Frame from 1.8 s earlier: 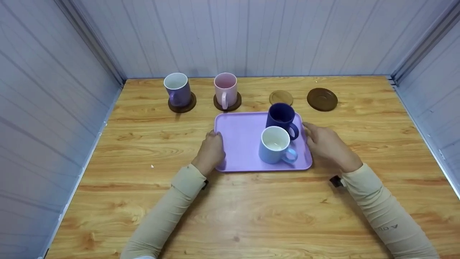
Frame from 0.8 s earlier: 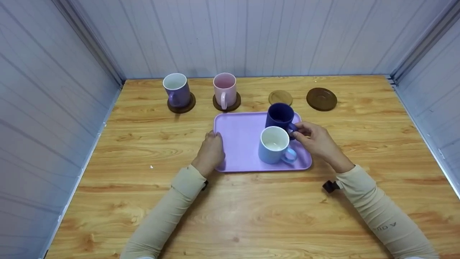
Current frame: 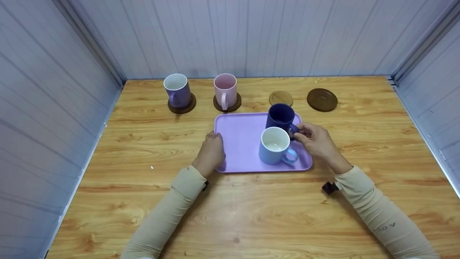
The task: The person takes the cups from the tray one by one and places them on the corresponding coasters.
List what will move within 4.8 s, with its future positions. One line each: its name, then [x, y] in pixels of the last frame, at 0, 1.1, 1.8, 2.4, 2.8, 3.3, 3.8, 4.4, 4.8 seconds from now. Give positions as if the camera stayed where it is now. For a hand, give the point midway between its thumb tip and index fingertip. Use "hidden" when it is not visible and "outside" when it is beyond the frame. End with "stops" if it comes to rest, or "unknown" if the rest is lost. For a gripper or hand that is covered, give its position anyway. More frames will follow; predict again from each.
dark blue mug: [280, 119] [298, 104] [301, 82] [300, 77] [297, 76] [290, 78] [286, 86] [285, 89] [284, 89]
right hand: [291, 132] [309, 117] [309, 97] [305, 90] [301, 88] [293, 90] [288, 94] [286, 97] [285, 98]

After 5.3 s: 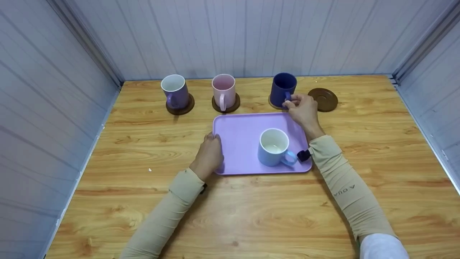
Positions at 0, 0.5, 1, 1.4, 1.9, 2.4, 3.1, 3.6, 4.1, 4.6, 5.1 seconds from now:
right hand: [284, 100] [283, 100] [290, 95] [297, 87] [290, 95] [288, 115] [289, 150] [287, 156] [288, 158] stops

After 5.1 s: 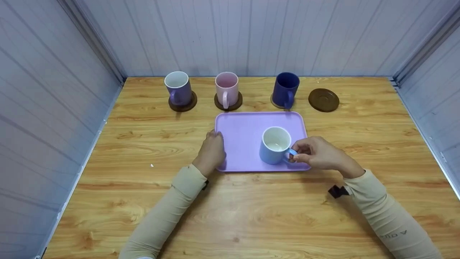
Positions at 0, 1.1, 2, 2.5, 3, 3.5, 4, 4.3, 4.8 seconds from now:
light blue mug: [275, 145] [274, 141] [303, 103] [326, 80] [340, 67] [345, 67] [340, 75] [337, 80] [332, 87]
right hand: [289, 158] [289, 149] [316, 118] [335, 96] [346, 82] [347, 80] [341, 85] [339, 89] [334, 97]

